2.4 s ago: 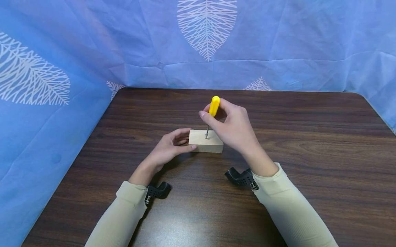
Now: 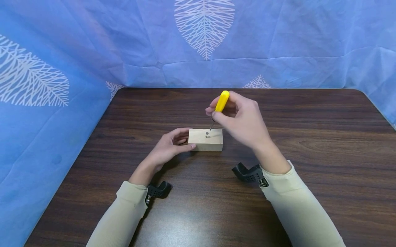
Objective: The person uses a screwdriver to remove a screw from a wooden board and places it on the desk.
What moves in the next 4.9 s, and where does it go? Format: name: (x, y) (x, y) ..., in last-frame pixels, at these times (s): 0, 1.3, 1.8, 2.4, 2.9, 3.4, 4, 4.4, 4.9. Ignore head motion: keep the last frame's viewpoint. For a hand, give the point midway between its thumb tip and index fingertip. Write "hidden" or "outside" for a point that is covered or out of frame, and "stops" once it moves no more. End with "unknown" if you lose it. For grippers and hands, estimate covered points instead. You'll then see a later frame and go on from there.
yellow-handled screwdriver: (219, 109) (281, 153) (281, 153) (279, 151) stops
right hand: (217, 110) (282, 152) (282, 151) (276, 127) (233, 129) (217, 134) (209, 136) stops

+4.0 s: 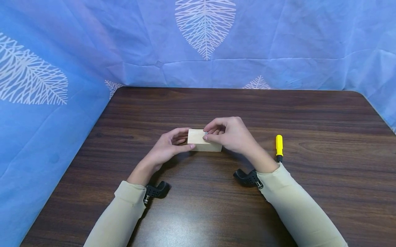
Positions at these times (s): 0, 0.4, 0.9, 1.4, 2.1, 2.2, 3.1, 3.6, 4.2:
small metal screw: (205, 134) (204, 134) (204, 134) (206, 133) (224, 134) (230, 136) (261, 152) (251, 149) (249, 149)
right hand: (209, 136) (208, 135) (208, 135) (209, 133) (228, 135) (234, 137) (266, 148) (257, 148) (255, 149)

